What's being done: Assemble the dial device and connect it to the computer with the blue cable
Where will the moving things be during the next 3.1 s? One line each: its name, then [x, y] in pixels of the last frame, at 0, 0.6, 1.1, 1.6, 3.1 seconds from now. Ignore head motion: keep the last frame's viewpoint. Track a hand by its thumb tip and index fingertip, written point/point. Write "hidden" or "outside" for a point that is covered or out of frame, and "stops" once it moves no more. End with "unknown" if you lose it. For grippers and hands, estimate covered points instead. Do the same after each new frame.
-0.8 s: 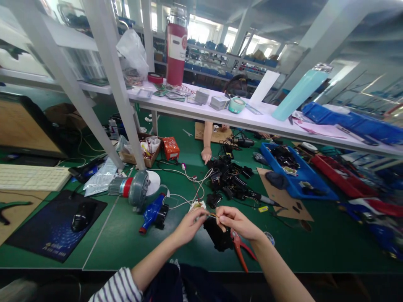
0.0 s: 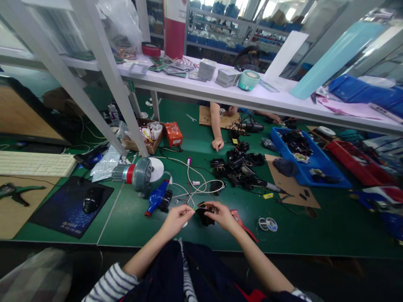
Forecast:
black plastic housing: [207, 215] [196, 210] [192, 225] [193, 222] [190, 234]
white module with wired circuit board: [185, 222] [183, 216] [184, 225] [180, 230] [180, 232]
left hand: [194, 211]/[192, 216] [184, 218]/[182, 224] [188, 221]/[185, 227] [189, 220]/[187, 228] [182, 233]/[179, 239]
right hand: [205, 214]/[204, 206] [198, 217]/[194, 204] [192, 225]/[190, 215] [191, 226]/[190, 217] [193, 246]/[186, 225]

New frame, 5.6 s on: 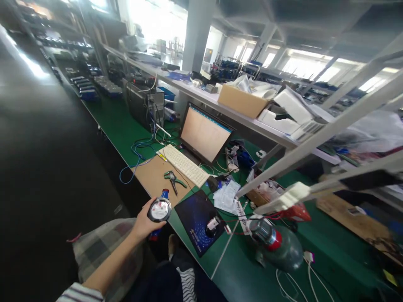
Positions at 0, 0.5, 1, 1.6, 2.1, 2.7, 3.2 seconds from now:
blue water meter with chrome dial: [159, 211] [160, 186] stops
black plastic housing: hidden [207, 176] [180, 187] [166, 170] [170, 174] stops
white module with wired circuit board: hidden [190, 183] [181, 197] [172, 194] stops
left hand: [163, 219]/[156, 198] [161, 194]/[161, 178] [157, 195]/[163, 177] [163, 174]/[172, 165] [165, 175]/[173, 169] [163, 174]/[172, 169] [165, 181]/[171, 168]

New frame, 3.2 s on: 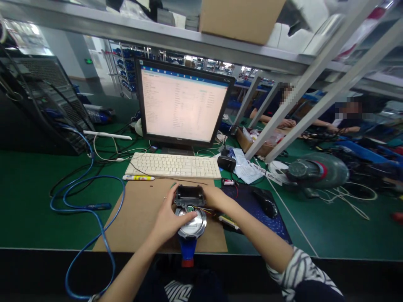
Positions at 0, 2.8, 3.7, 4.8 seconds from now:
black plastic housing: [190, 196] [188, 199] [186, 197] [206, 192]
white module with wired circuit board: [229, 222] [229, 222] [228, 214] [191, 195]
green and black spring clamp: hidden [204, 173] [218, 192] [218, 192]
right hand: [199, 200]/[198, 197] [210, 180]/[213, 188] [233, 230]/[232, 206] [196, 192]/[196, 176]

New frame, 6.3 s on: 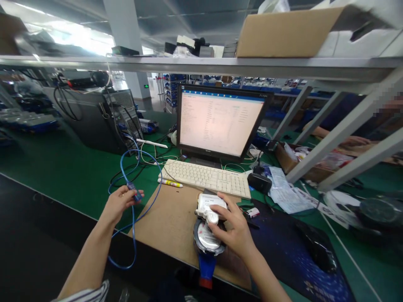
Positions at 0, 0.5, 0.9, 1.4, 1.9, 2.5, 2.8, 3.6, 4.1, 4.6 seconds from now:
blue cable with connector: [131, 186] [176, 194] [180, 188] [186, 185] stops
left hand: [140, 189]/[136, 192] [177, 202]/[173, 190] [183, 196]/[178, 185] [189, 190]/[186, 179] [189, 192]/[186, 182] [189, 192]/[184, 181] [189, 191]/[182, 180] [188, 191]/[183, 181] [188, 191]/[182, 181] [188, 188]/[183, 178]

